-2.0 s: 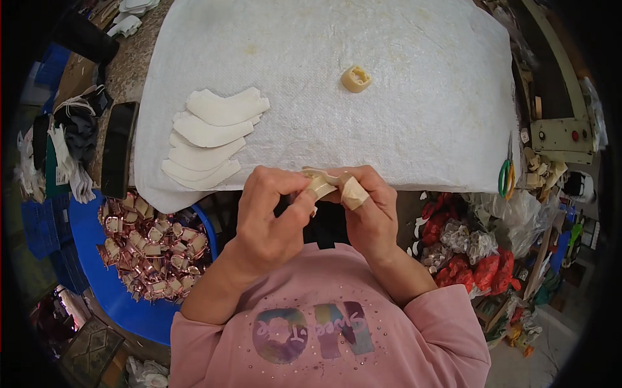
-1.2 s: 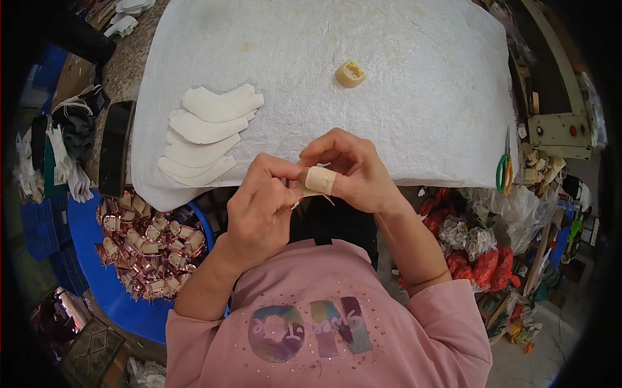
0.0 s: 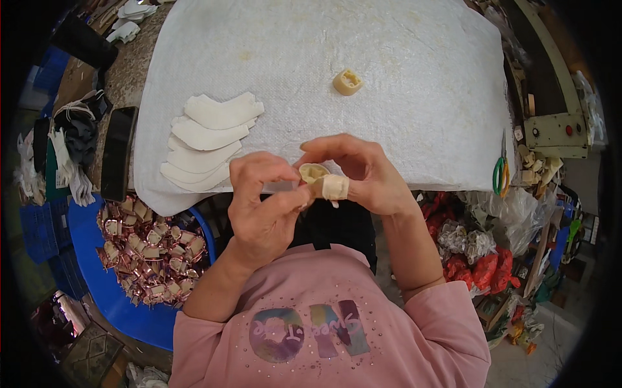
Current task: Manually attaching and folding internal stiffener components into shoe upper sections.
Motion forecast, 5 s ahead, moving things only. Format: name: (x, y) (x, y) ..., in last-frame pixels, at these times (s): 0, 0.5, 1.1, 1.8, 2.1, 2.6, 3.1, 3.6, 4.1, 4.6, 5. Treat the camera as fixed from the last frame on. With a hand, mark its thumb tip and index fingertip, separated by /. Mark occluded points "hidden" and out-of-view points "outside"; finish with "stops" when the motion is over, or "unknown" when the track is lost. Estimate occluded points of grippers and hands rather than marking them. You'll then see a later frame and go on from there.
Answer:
beige plastic heel block: (312, 175) (301, 189) (304, 194) (289, 173) (302, 176) (303, 190) (304, 186) (296, 184) (160, 204) hidden hidden
curved metallic pink wrap with white backing: (304, 180) (286, 178) (302, 185) (280, 161) (300, 165) (299, 203) (307, 206) (300, 203) (166, 196) hidden hidden
curved metallic pink wrap with white backing: (224, 113) (224, 113) (224, 113) (224, 113) (224, 113) (224, 113) (224, 113) (224, 113) (224, 113) (224, 113) (213, 100)
left hand: (311, 195)/(306, 191) (295, 189)/(299, 153) (290, 189)/(294, 150) (233, 166)/(278, 123) (319, 201)/(289, 140) (307, 197)/(305, 165) (318, 185)/(297, 169) (307, 182)/(285, 172) (170, 203)/(146, 195) (145, 203)/(130, 189) (226, 156)/(217, 138)
right hand: (319, 187)/(310, 150) (304, 202)/(301, 169) (306, 188)/(284, 171) (319, 167)/(298, 145) (306, 179)/(306, 162) (314, 177)/(315, 174) (314, 166)/(304, 159) (306, 167)/(293, 158) (269, 138)/(261, 117) (243, 120)/(229, 107) (216, 97)/(210, 92)

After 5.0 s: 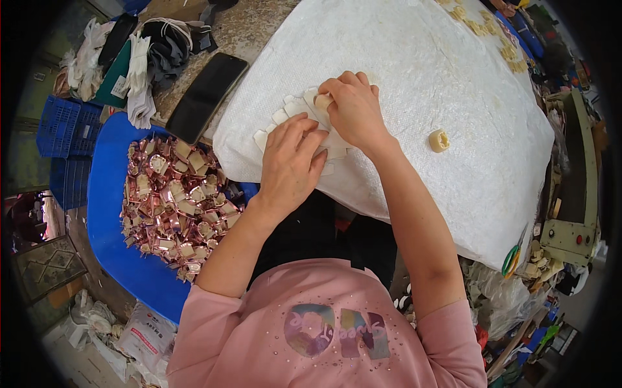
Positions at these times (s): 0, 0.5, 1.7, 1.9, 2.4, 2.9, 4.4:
beige plastic heel block: (439, 141) (439, 141) (442, 140) (440, 140) (454, 170) (408, 212) (388, 202)
curved metallic pink wrap with white backing: (326, 99) (340, 128) (387, 176) (384, 175) (379, 170) (379, 184) (388, 193)
left hand: (320, 154)/(324, 136) (319, 155)/(323, 137) (386, 175)/(398, 171) (383, 175)/(394, 169) (373, 170)/(389, 167) (375, 186)/(397, 179) (374, 204)/(387, 188)
right hand: (330, 98)/(326, 90) (350, 122)/(342, 117) (442, 148)/(454, 137) (440, 143)/(447, 131) (455, 179)/(460, 163) (406, 210)/(427, 206) (393, 208)/(392, 203)

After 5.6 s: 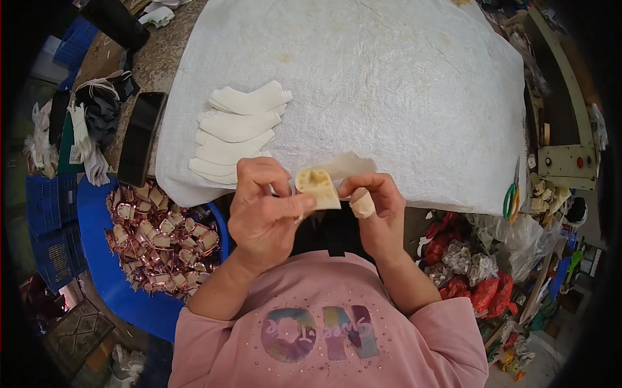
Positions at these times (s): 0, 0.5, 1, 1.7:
beige plastic heel block: (317, 187) (341, 195) (340, 213) (337, 186)
curved metallic pink wrap with white backing: (342, 166) (349, 186) (343, 222) (344, 205)
left hand: (313, 199)/(316, 198) (332, 203)/(333, 200) (330, 210)/(324, 217) (340, 191)/(333, 182)
right hand: (353, 195)/(348, 183) (364, 199)/(345, 185) (346, 209)/(333, 178) (349, 185)/(347, 173)

